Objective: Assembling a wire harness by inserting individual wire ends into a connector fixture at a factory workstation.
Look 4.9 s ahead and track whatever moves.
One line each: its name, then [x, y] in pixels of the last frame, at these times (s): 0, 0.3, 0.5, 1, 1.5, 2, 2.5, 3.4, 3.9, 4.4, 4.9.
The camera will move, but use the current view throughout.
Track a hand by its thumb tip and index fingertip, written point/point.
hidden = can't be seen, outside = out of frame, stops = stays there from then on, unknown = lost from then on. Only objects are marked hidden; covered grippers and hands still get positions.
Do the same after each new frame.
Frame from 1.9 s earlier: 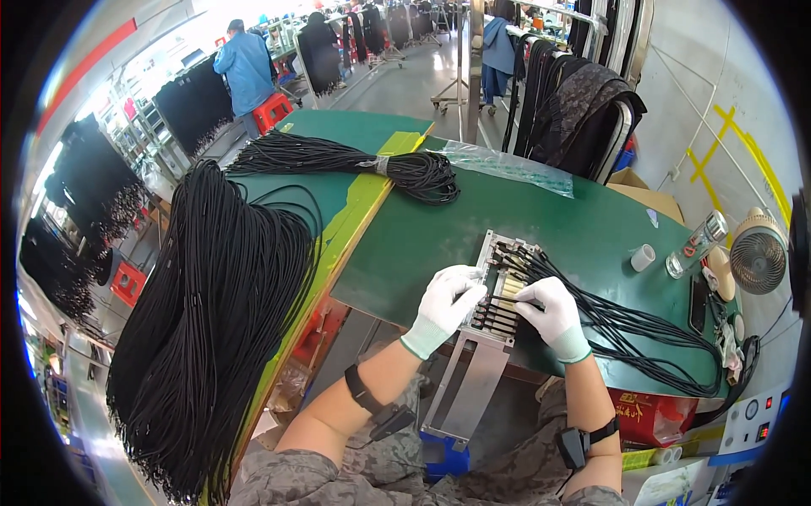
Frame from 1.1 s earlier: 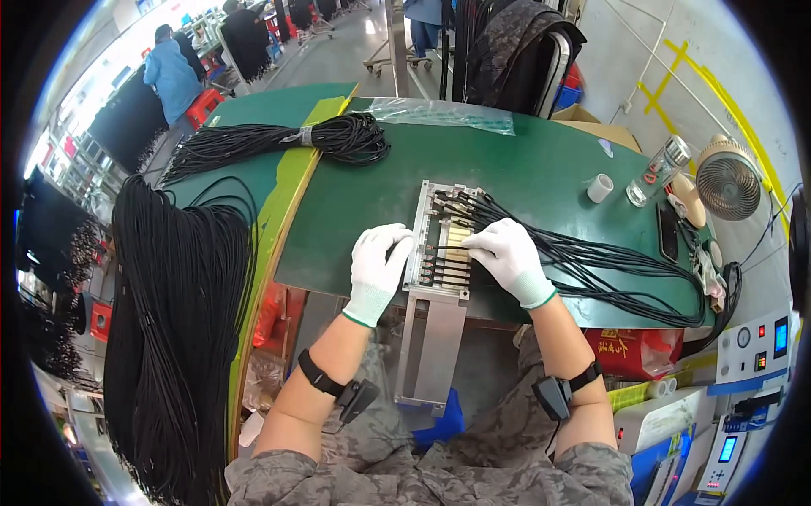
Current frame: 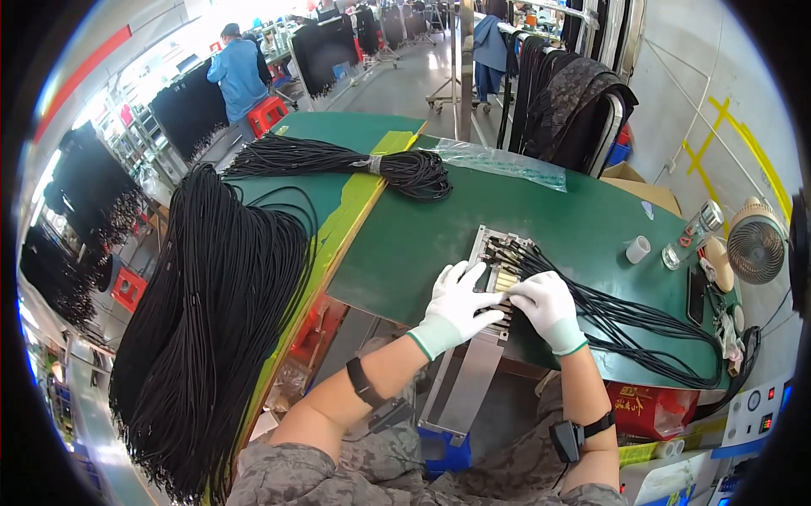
left hand: [497, 315]/[500, 294] [492, 309]/[496, 292] [494, 309]/[499, 292] [479, 284]/[478, 281] [474, 282]/[471, 279] [461, 270]/[459, 267] [459, 272]/[463, 268] [497, 307]/[501, 288] [484, 276]/[480, 279] [471, 271]/[470, 275] [465, 267]/[464, 262]
right hand: [518, 298]/[517, 293] [521, 284]/[526, 277] [530, 279]/[535, 272] [519, 286]/[523, 280] [514, 294]/[514, 285] [515, 286]/[516, 280] [521, 287]/[520, 283] [530, 276]/[533, 273] [532, 288]/[534, 282] [531, 287]/[532, 280] [522, 283]/[523, 277]

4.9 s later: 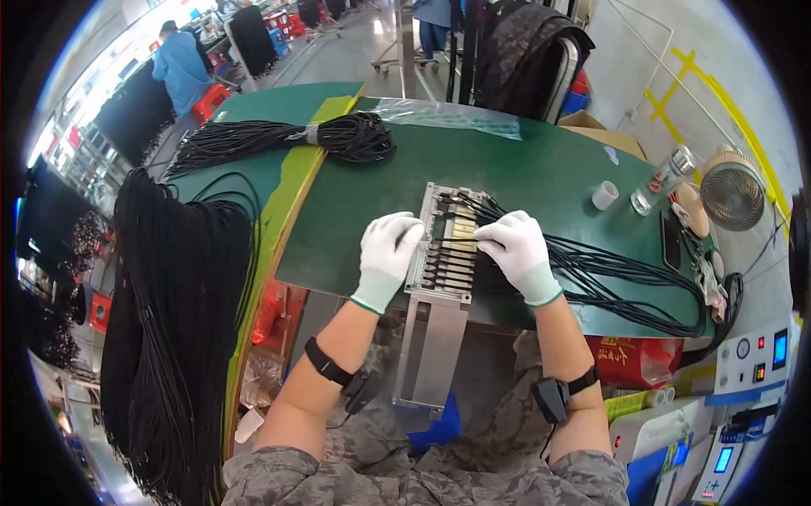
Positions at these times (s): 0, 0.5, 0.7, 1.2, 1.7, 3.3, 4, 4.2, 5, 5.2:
left hand: [420, 232]/[418, 227] [423, 235]/[425, 227] [445, 248]/[447, 232] [455, 277]/[461, 263] [451, 269]/[453, 256] [419, 237]/[422, 232] [423, 239]/[428, 233] [427, 240]/[432, 233] [465, 270]/[465, 248] [446, 242]/[436, 234]
right hand: [483, 244]/[483, 237] [492, 242]/[489, 238] [486, 246]/[485, 240] [499, 238]/[504, 229] [499, 235]/[502, 234] [496, 252]/[497, 246] [502, 250]/[501, 246] [502, 252]/[502, 248] [501, 242]/[506, 238] [501, 241]/[505, 236]

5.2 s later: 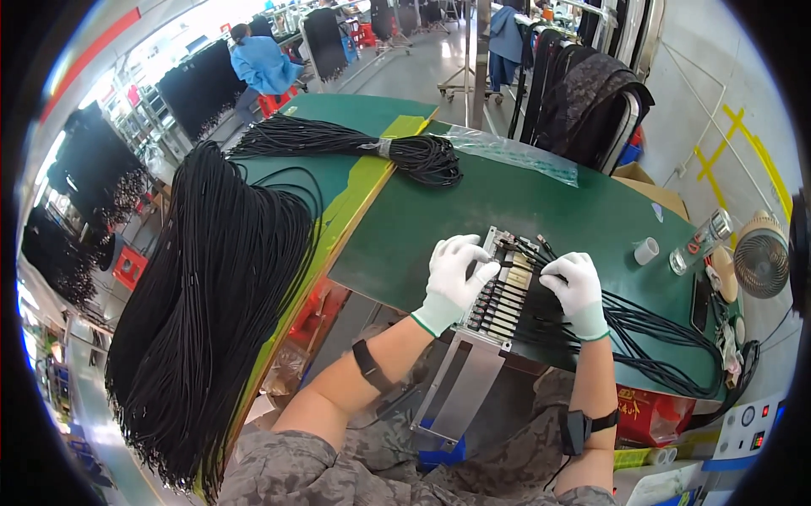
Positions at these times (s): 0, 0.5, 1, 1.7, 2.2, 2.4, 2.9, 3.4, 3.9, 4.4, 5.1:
left hand: [495, 271]/[487, 261] [500, 280]/[494, 277] [474, 254]/[469, 253] [490, 266]/[490, 259] [505, 293]/[509, 278] [499, 281]/[504, 270] [495, 268]/[492, 266] [501, 278]/[496, 278] [499, 276]/[496, 282] [500, 274]/[495, 284] [472, 245]/[471, 250]
right hand: [545, 279]/[549, 274] [510, 290]/[516, 282] [523, 283]/[526, 278] [536, 275]/[537, 274] [544, 268]/[550, 265] [552, 265]/[557, 263] [529, 278]/[535, 272] [507, 286]/[514, 279] [507, 285]/[513, 279] [510, 284]/[514, 278] [537, 272]/[539, 269]

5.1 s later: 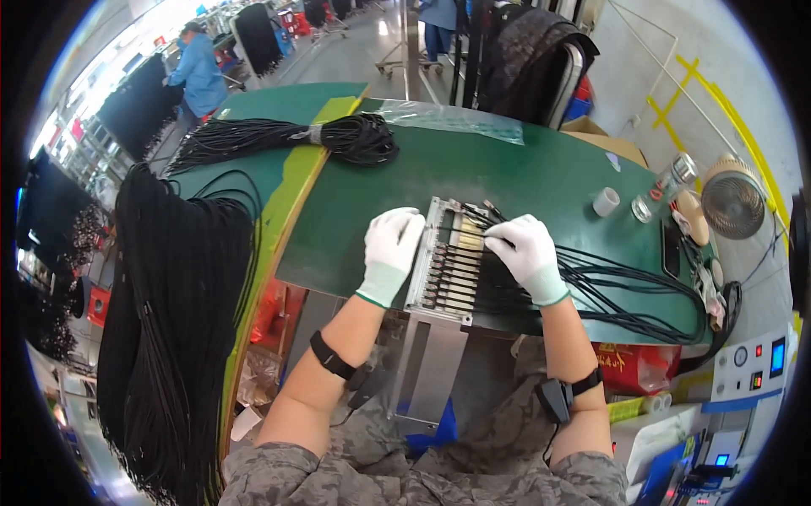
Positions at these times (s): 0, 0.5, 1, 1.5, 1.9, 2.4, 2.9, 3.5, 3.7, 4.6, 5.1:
left hand: [418, 223]/[418, 229] [421, 229]/[425, 227] [421, 230]/[426, 226] [421, 230]/[426, 226] [462, 259]/[464, 241] [457, 250]/[457, 236] [463, 241]/[457, 240] [445, 231]/[436, 232] [440, 225]/[432, 223] [449, 241]/[453, 226] [460, 244]/[459, 231]
right hand: [490, 241]/[492, 238] [504, 241]/[505, 239] [501, 244]/[503, 243] [501, 243]/[502, 241] [493, 245]/[498, 242] [505, 232]/[512, 230] [469, 257]/[473, 242] [494, 250]/[494, 243] [497, 242]/[496, 238] [498, 240]/[499, 238] [498, 234]/[501, 229]

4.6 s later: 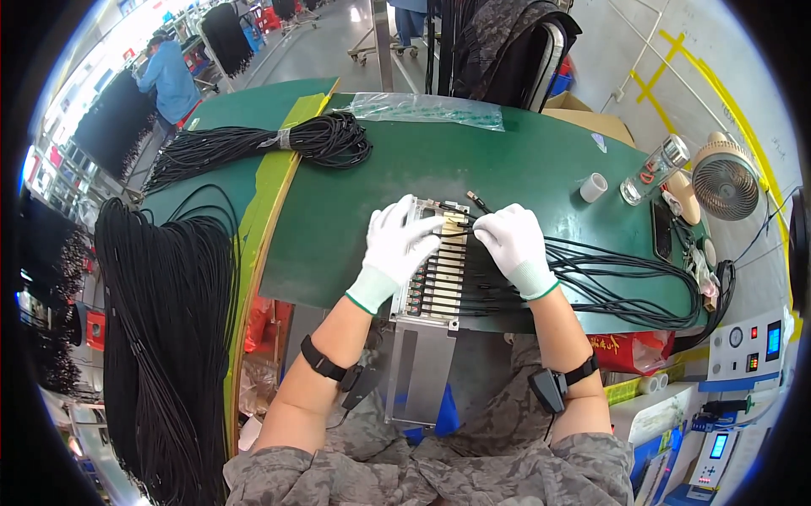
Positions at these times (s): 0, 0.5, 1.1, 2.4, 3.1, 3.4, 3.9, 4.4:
left hand: [429, 237]/[432, 221] [441, 239]/[438, 225] [433, 230]/[425, 234] [409, 217]/[413, 212] [446, 244]/[443, 226] [425, 222]/[419, 221] [425, 226]/[418, 226] [406, 212]/[408, 212]
right hand: [480, 232]/[481, 229] [480, 225]/[483, 219] [469, 240]/[475, 230] [483, 227]/[485, 225] [487, 214]/[491, 211] [477, 223]/[482, 217] [462, 236]/[463, 225] [481, 217]/[480, 212]

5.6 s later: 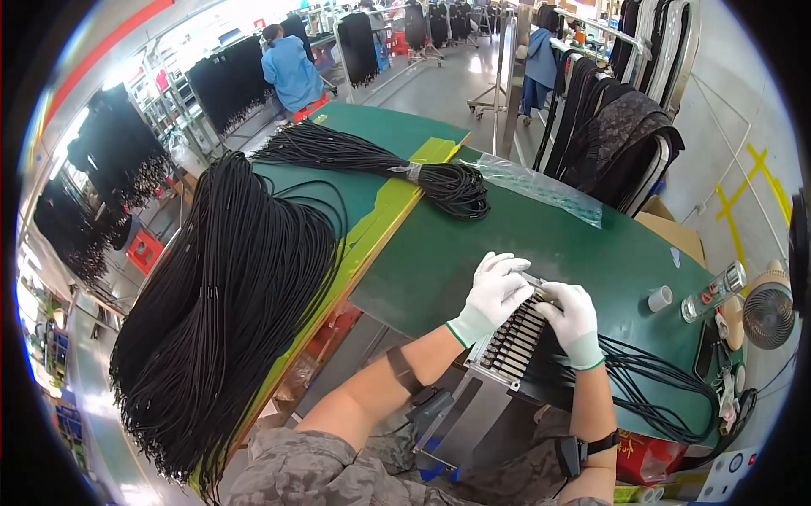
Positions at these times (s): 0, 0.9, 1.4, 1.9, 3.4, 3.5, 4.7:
bunch of looped black cables: [623, 371] [623, 379] [622, 378] [623, 376] [609, 333] stops
metal fixture loaded with black cables: hidden hidden hidden hidden outside outside [601, 469]
left hand: [527, 290]/[524, 286] [503, 269]/[501, 267] [501, 273]/[502, 268] [527, 303]/[533, 284] [471, 292]/[495, 302] [470, 298]/[494, 309] [523, 443]/[554, 420]
right hand: [542, 305]/[546, 298] [556, 303]/[556, 296] [565, 297]/[567, 297] [560, 302]/[561, 295] [602, 453]/[609, 439] [609, 468]/[617, 456] [637, 430]/[632, 429]

